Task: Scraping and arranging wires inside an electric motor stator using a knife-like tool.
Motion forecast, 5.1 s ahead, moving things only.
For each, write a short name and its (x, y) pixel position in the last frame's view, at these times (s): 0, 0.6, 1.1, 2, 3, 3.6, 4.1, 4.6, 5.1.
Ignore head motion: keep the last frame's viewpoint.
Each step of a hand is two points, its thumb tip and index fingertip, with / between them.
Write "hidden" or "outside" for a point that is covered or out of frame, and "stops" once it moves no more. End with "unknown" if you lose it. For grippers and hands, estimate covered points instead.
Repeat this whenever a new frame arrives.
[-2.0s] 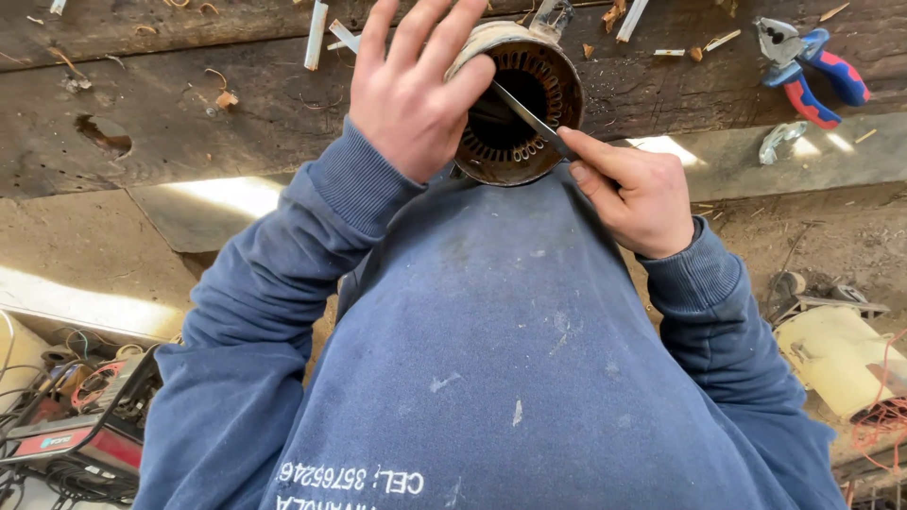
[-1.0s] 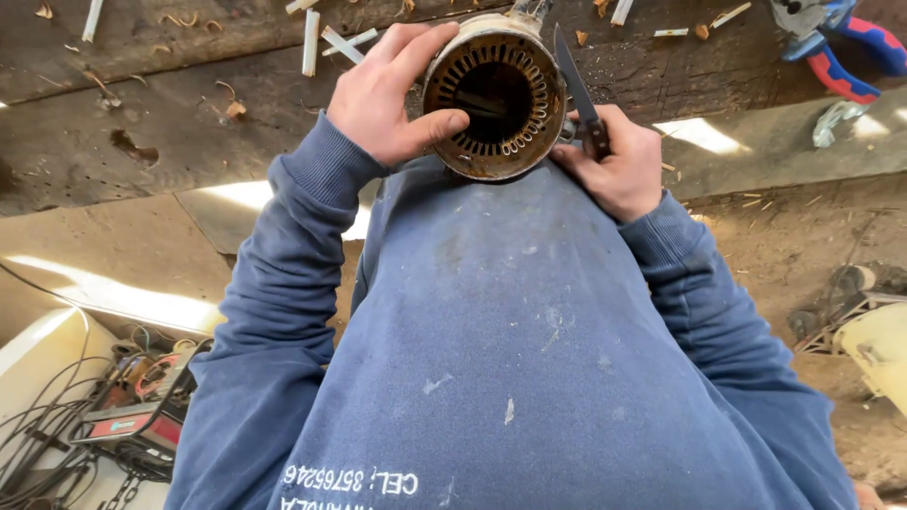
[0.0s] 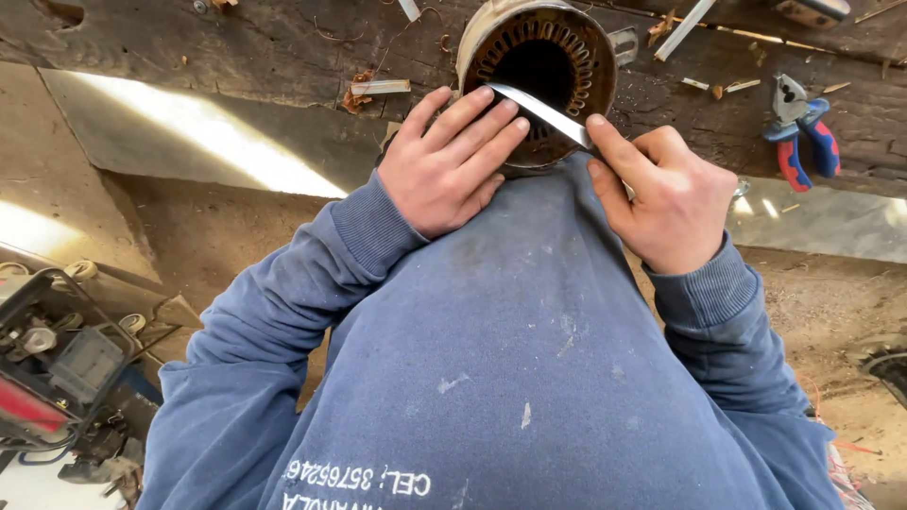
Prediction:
knife with dark handle: (567, 127) (573, 123) (523, 94) (563, 123) (573, 128) (532, 111) (533, 110) (654, 167) (573, 139)
left hand: (497, 174)/(521, 122) (501, 174)/(521, 114) (499, 172)/(518, 145) (497, 168)/(518, 136) (499, 170)/(515, 140) (493, 177)/(512, 153) (485, 175)/(504, 156) (443, 82)/(457, 46) (501, 164)/(516, 101)
right hand: (593, 161)/(596, 127) (591, 150)/(595, 107) (567, 120)/(566, 103) (592, 157)/(598, 125) (594, 157)/(599, 126) (573, 140)/(577, 133) (567, 149)/(569, 138) (670, 209)/(691, 185) (592, 181)/(595, 148)

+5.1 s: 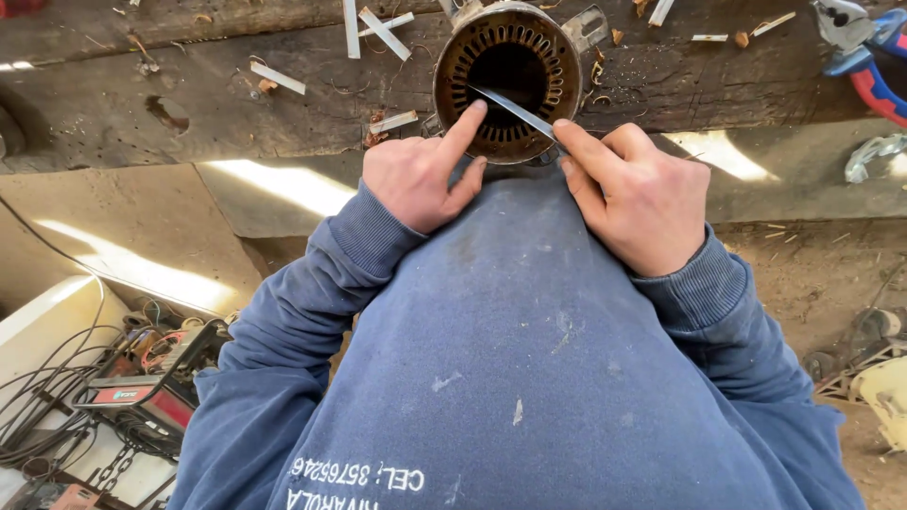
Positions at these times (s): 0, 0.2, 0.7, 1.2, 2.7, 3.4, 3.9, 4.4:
knife with dark handle: (536, 123) (539, 122) (532, 122) (515, 112) (507, 117) (542, 129) (538, 123) (539, 114)
cylindrical motor stator: (509, 82) (510, 79) (504, 82) (502, 80) (486, 75) (502, 86) stops
left hand: (483, 164)/(480, 102) (489, 169)/(475, 91) (488, 174)/(470, 92) (489, 172)/(460, 85) (486, 172)/(480, 129) (491, 180)/(480, 87) (488, 182)/(476, 84) (488, 178)/(472, 82)
right hand: (566, 160)/(560, 126) (568, 159)/(562, 125) (562, 161)/(552, 124) (548, 142)/(537, 107) (559, 153)/(547, 115) (570, 154)/(568, 126) (566, 149)/(563, 119) (572, 144)/(569, 114)

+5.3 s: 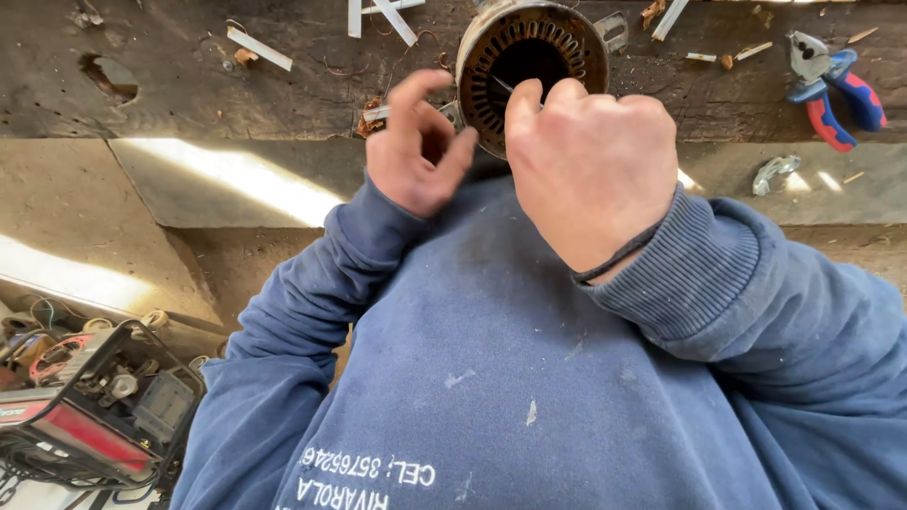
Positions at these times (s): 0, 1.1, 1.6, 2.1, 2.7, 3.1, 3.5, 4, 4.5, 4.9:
knife with dark handle: (505, 86) (557, 111) (563, 121) (559, 117) (559, 121) (554, 124) (556, 121) (538, 104) (534, 108) (530, 112)
left hand: (474, 141)/(441, 72) (485, 101)/(482, 64) (484, 106)/(483, 62) (479, 103)/(477, 70) (474, 98)/(476, 63) (477, 99)/(476, 64) (476, 101)/(477, 65) (477, 106)/(476, 84) (488, 171)/(473, 165) (498, 168)/(482, 159)
right hand: (542, 126)/(542, 103) (584, 152)/(586, 119) (585, 153)/(591, 125) (583, 152)/(586, 123) (578, 154)/(583, 122) (575, 157)/(580, 127) (577, 156)/(581, 125) (568, 144)/(564, 112) (506, 113)/(517, 111) (588, 170)/(562, 125)

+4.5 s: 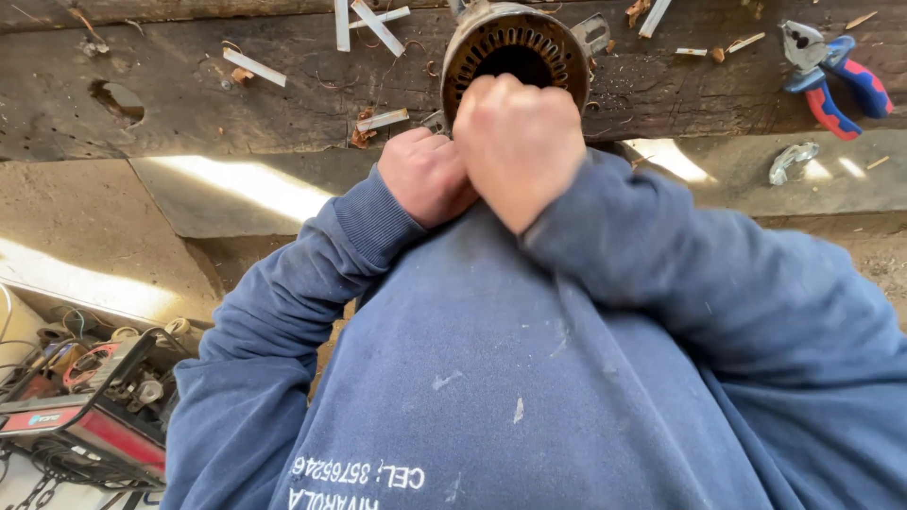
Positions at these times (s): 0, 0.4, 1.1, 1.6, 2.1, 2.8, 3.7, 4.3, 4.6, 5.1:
knife with dark handle: (514, 118) (509, 122) (612, 153) (581, 149) (528, 117) (515, 110) (501, 104) (549, 103) (576, 103) (534, 114)
cylindrical motor stator: (516, 74) (500, 91) (520, 99) (520, 99) (500, 90) (497, 87) (487, 75) (490, 68) (491, 74) (500, 85)
left hand: (480, 180)/(463, 175) (487, 177)/(470, 170) (475, 114)/(481, 91) (476, 141)/(497, 122) (493, 171)/(492, 108) (499, 165)/(493, 102) (487, 163)/(506, 114) (488, 168)/(491, 129) (483, 168)/(498, 141) (489, 163)/(502, 124)
right hand: (490, 123)/(500, 120) (572, 175)/(541, 133) (647, 192)/(663, 167) (599, 184)/(616, 156) (571, 160)/(557, 127) (556, 151)/(538, 119) (566, 157)/(523, 114) (520, 119)/(499, 94) (627, 172)/(615, 141) (573, 154)/(562, 122)

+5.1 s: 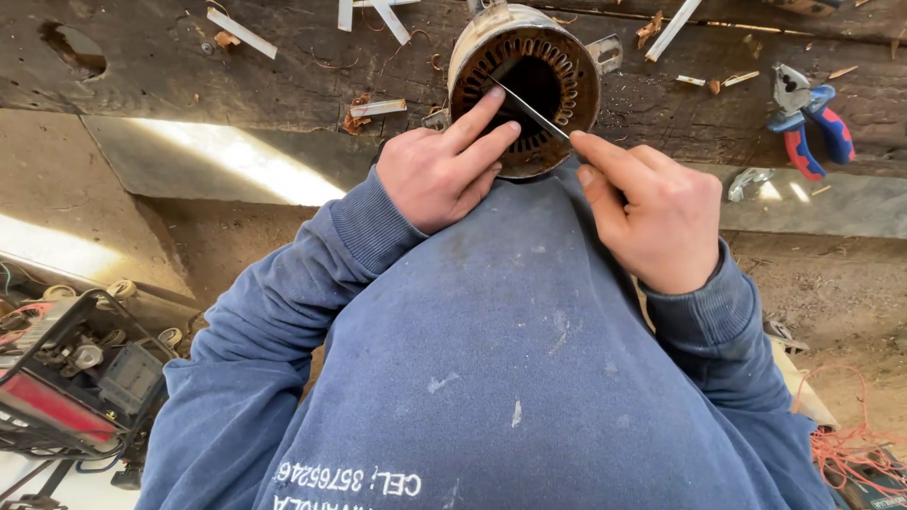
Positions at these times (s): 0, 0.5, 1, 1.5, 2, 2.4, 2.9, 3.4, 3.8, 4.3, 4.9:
knife with dark handle: (550, 123) (546, 108) (508, 109) (532, 106) (560, 102) (587, 98) (525, 130) (519, 124) (500, 109) (513, 114) (615, 170)
cylindrical motor stator: (524, 91) (521, 94) (525, 87) (519, 84) (510, 77) (510, 99) (513, 93) (512, 98) (513, 96) (516, 90) (530, 99)
left hand: (494, 166)/(514, 128) (491, 170)/(507, 134) (494, 168)/(509, 135) (493, 184)/(500, 152) (497, 195)/(499, 176) (495, 184)/(494, 175) (485, 191)/(506, 130) (487, 193)/(497, 116) (489, 195)/(504, 130) (479, 187)/(487, 157) (473, 81)/(483, 62)
right hand: (585, 169)/(579, 135) (594, 152)/(580, 123) (541, 173)/(526, 119) (498, 135)/(507, 135) (501, 118)/(514, 122) (606, 200)/(642, 169) (558, 186)/(548, 145) (553, 180)/(540, 133) (541, 147)/(527, 108) (547, 154)/(546, 134) (650, 213)/(654, 187)

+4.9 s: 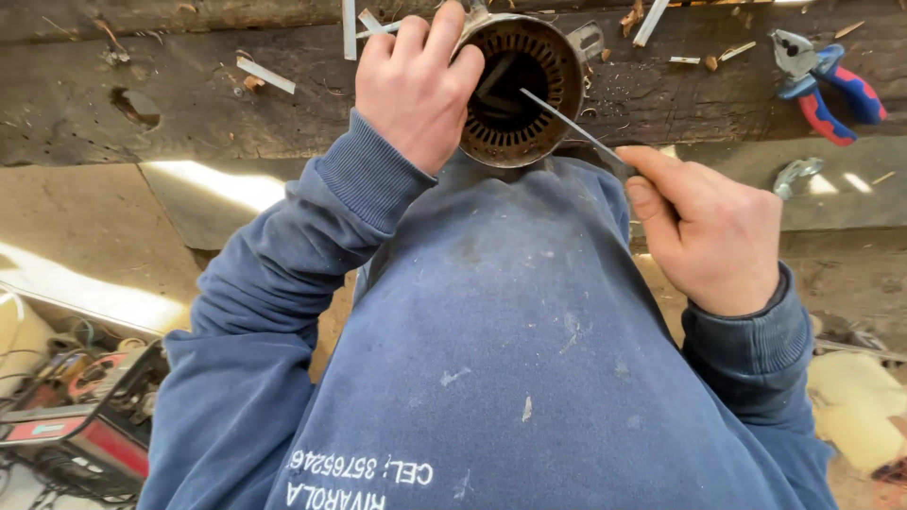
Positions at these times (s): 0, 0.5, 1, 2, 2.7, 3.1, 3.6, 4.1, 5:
knife with dark handle: (592, 140) (571, 123) (544, 110) (537, 97) (545, 96) (545, 94) (571, 118) (564, 121) (556, 109)
cylindrical motor stator: (510, 91) (510, 91) (519, 90) (520, 88) (522, 84) (520, 84) (529, 83) (538, 94) (532, 91)
left hand: (454, 81)/(459, 62) (355, 47)/outside (511, 161)/(520, 108) (513, 166)/(519, 102) (514, 165)/(517, 105) (514, 167)/(515, 108) (508, 166)/(505, 107) (506, 177)/(485, 65) (501, 124)/(481, 18)
right hand: (632, 176)/(632, 151) (610, 181)/(604, 137) (586, 165)/(570, 120) (593, 147)/(561, 105) (603, 136)/(570, 102) (596, 132)/(575, 100) (609, 158)/(596, 120) (596, 164)/(588, 127) (589, 162)/(577, 121)

